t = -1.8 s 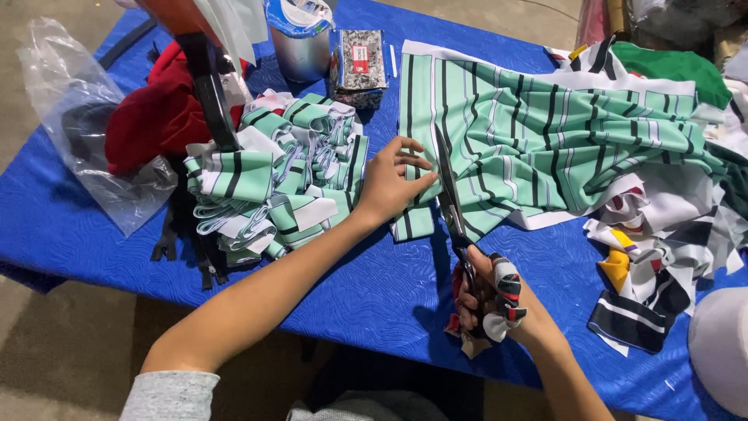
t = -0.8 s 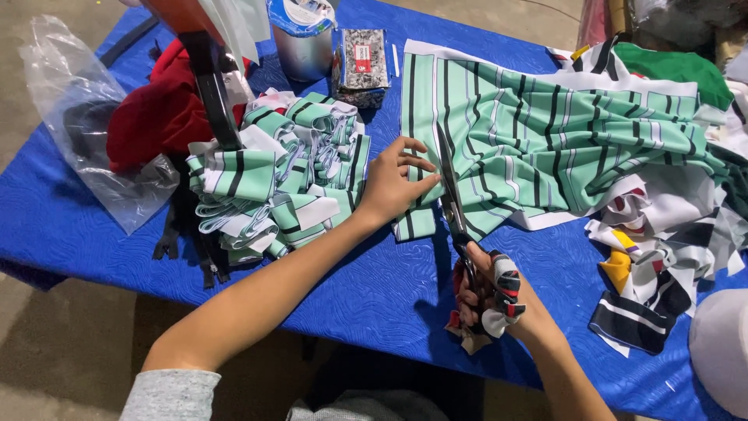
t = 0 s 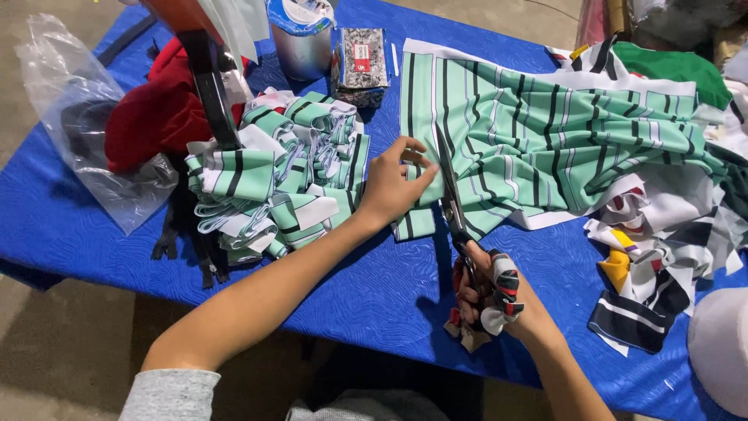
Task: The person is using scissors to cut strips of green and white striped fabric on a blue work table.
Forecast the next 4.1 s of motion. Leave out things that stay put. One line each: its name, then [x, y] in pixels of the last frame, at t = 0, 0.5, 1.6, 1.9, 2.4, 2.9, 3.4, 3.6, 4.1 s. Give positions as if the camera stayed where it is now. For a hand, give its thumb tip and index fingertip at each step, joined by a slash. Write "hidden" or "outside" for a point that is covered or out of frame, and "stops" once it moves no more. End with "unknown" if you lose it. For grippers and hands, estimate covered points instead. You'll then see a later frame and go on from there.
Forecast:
left hand: [436, 168]/[425, 152] [431, 161]/[417, 133] stops

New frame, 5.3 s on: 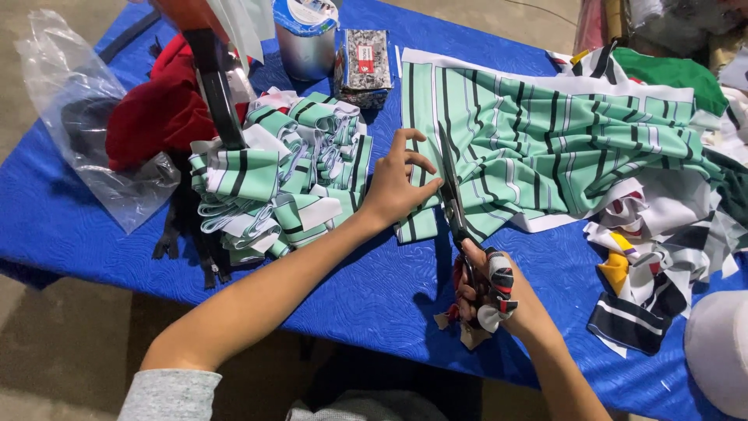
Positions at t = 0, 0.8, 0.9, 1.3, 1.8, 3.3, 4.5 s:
left hand: [437, 183]/[424, 142] [437, 185]/[424, 144] [437, 185]/[423, 144] [437, 186]/[425, 144] [439, 186]/[426, 145] [433, 160]/[431, 127] [435, 172]/[428, 141]
right hand: [467, 252]/[463, 285] [464, 250]/[461, 283] [464, 247]/[460, 281] [464, 245]/[460, 279] [462, 239]/[459, 274] [467, 240]/[466, 277] [472, 226]/[470, 266]

